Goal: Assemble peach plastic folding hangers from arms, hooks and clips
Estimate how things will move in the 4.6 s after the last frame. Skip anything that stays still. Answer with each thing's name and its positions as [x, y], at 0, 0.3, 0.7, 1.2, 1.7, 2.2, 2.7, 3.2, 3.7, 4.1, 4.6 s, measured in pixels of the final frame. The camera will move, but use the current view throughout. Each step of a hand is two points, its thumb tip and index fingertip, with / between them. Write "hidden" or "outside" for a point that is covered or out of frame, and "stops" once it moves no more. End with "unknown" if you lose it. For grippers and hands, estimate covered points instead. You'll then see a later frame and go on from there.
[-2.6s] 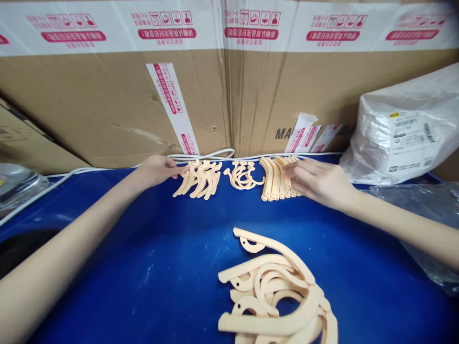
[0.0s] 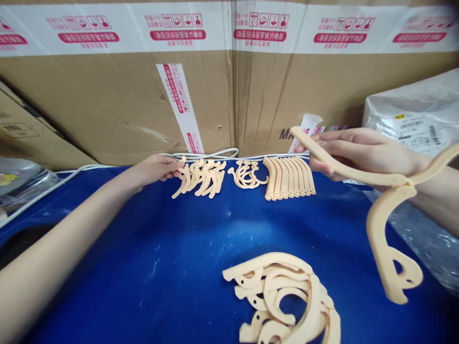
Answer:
peach folding hanger: [394, 183] [341, 174] [254, 159] [247, 175] [254, 173] [259, 173] [253, 182] [284, 155] [343, 194] [340, 203] [265, 172]
peach plastic hanger arm: hidden hidden hidden [288, 166] [304, 169] [302, 171] hidden hidden hidden hidden hidden
peach plastic hanger hook: hidden hidden hidden hidden hidden hidden hidden hidden [255, 162] [246, 172] hidden
left hand: [188, 164]/[177, 172] [201, 147]/[199, 160] [263, 187]/[267, 170] [264, 184]/[260, 190] [275, 177]/[273, 175] [278, 173]/[277, 172] [276, 135]/[271, 165] [252, 138]/[241, 164] [252, 161]/[249, 172] [252, 157]/[245, 165] [252, 176]/[252, 180]
right hand: [310, 143]/[301, 157] [332, 113]/[327, 126] [294, 161]/[297, 150] [286, 162]/[284, 174] [294, 163]/[295, 159] [287, 169]/[287, 164] [282, 150]/[280, 176] [288, 148]/[281, 153] [288, 156]/[289, 171] [315, 141]/[315, 120] [297, 172]/[299, 168]

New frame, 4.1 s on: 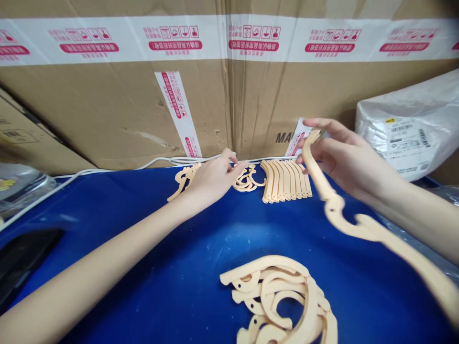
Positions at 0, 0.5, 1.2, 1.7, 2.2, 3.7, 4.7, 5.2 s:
peach folding hanger: [334, 205] [260, 176] [285, 204] [307, 145] [299, 174] hidden hidden hidden
peach folding hanger: [286, 278] [286, 278] [286, 278] [286, 278] [286, 278] [312, 232] [264, 165] [244, 195]
peach plastic hanger clip: hidden hidden [246, 176] [182, 176] [187, 181] hidden hidden hidden
left hand: [248, 162]/[241, 169] [247, 180]/[248, 184] [251, 175]/[246, 191] [190, 165]/[188, 171] [200, 167]/[184, 177] [252, 187]/[242, 204] [261, 187]/[261, 184] [271, 203]/[267, 207]
right hand: [307, 146]/[306, 126] [292, 176]/[293, 172] [270, 189]/[269, 203] [307, 150]/[309, 147] [297, 178]/[295, 176] [278, 200]/[278, 210] [313, 150]/[330, 142] [280, 185]/[280, 186]

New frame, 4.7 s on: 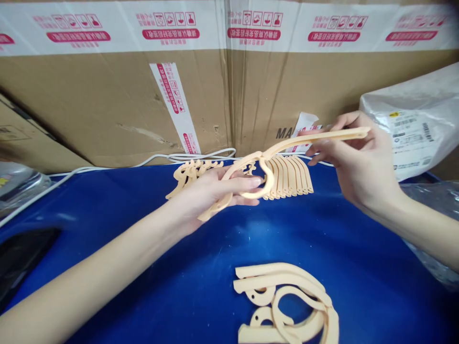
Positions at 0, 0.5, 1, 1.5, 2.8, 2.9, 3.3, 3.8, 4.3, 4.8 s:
peach folding hanger: [265, 161] [245, 192] [226, 215] [229, 227] [275, 174] [288, 158] [284, 154] [333, 202] [268, 174] [321, 164]
peach plastic hanger arm: hidden [284, 176] [295, 172] [302, 170] hidden hidden hidden hidden hidden hidden
peach plastic hanger hook: hidden hidden hidden hidden hidden hidden [257, 183] [241, 171] hidden hidden
peach plastic hanger clip: hidden hidden hidden hidden hidden hidden hidden hidden [250, 210] [220, 166]
left hand: [263, 182]/[263, 180] [274, 199]/[270, 203] [254, 178]/[244, 199] [272, 192]/[247, 206] [257, 151]/[261, 164] [258, 143]/[258, 159] [258, 158]/[241, 183] [244, 156]/[238, 160] [260, 179]/[266, 191] [224, 158]/[226, 175]
right hand: [317, 143]/[336, 134] [282, 181]/[282, 182] unknown

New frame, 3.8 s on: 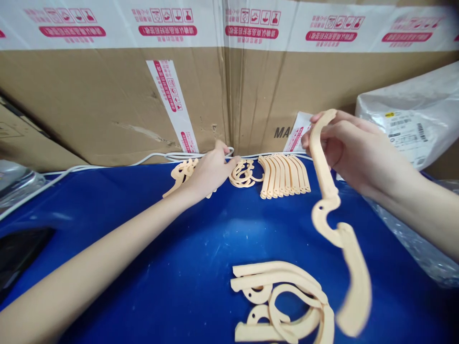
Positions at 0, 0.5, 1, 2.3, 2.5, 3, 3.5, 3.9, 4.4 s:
peach folding hanger: [328, 201] [265, 173] [317, 163] [302, 174] hidden hidden hidden hidden hidden
peach folding hanger: [296, 283] [296, 283] [296, 283] [295, 281] [292, 272] [286, 265] [324, 257] [393, 235] [291, 209]
peach plastic hanger clip: hidden [247, 208] [217, 165] hidden hidden hidden hidden hidden hidden
peach plastic hanger clip: hidden hidden hidden hidden hidden hidden [237, 239] [180, 169] hidden
left hand: [242, 155]/[236, 159] [257, 178]/[262, 190] [221, 157]/[223, 174] [243, 280]/[238, 265] [240, 259]/[241, 252] [258, 244]/[249, 229] [255, 193]/[247, 218] [189, 158]/[186, 172] [217, 150]/[229, 178]
right hand: [314, 133]/[313, 128] [290, 175]/[279, 171] [298, 140]/[305, 162] [305, 189]/[297, 185] [283, 234]/[279, 223] [273, 246]/[274, 248] [275, 200]/[275, 204] [305, 164]/[318, 195] [324, 149]/[319, 150]

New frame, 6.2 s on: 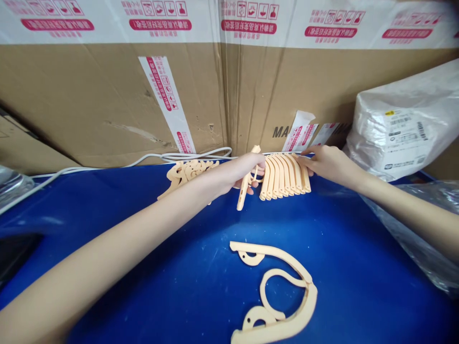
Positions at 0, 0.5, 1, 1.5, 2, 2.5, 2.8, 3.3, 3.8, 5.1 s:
peach folding hanger: [248, 177] [251, 177] [253, 177] [245, 178] [228, 192] [224, 202] [223, 200] [233, 193] [264, 166] [297, 158]
left hand: [272, 168]/[266, 170] [276, 171]/[270, 169] [278, 169]/[271, 169] [274, 148]/[271, 172] [242, 143]/[238, 177] [239, 171]/[234, 185] [239, 175]/[234, 182] [235, 167]/[240, 172] [240, 171]/[243, 175] [261, 165]/[267, 189]
right hand: [298, 158]/[299, 162] [295, 161]/[295, 158] [295, 166]/[297, 163] [282, 187]/[292, 161] [263, 204]/[267, 176] [275, 178]/[263, 173] [268, 203]/[263, 179] [264, 204]/[255, 178] [277, 168]/[269, 166] [324, 145]/[349, 129]

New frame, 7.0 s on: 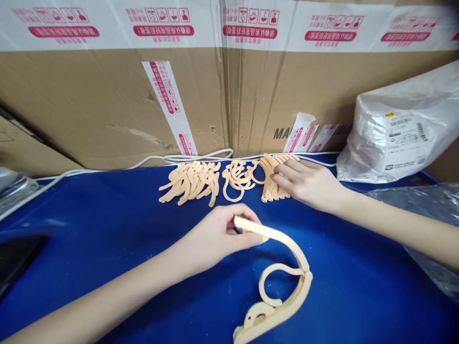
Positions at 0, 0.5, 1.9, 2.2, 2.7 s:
peach folding hanger: [290, 273] [285, 235] [246, 198] [245, 199] [250, 176]
peach plastic hanger clip: hidden [232, 230] [170, 177] stops
peach plastic hanger arm: hidden hidden hidden [291, 201] [297, 167]
left hand: [267, 240]/[258, 234] [250, 196]/[244, 217] [267, 201]/[271, 192] [267, 213]/[273, 208] [265, 185]/[269, 177]
right hand: [280, 177]/[278, 178] [270, 206]/[260, 194] [278, 185]/[271, 176] [274, 189]/[268, 191] [287, 153]/[284, 160]

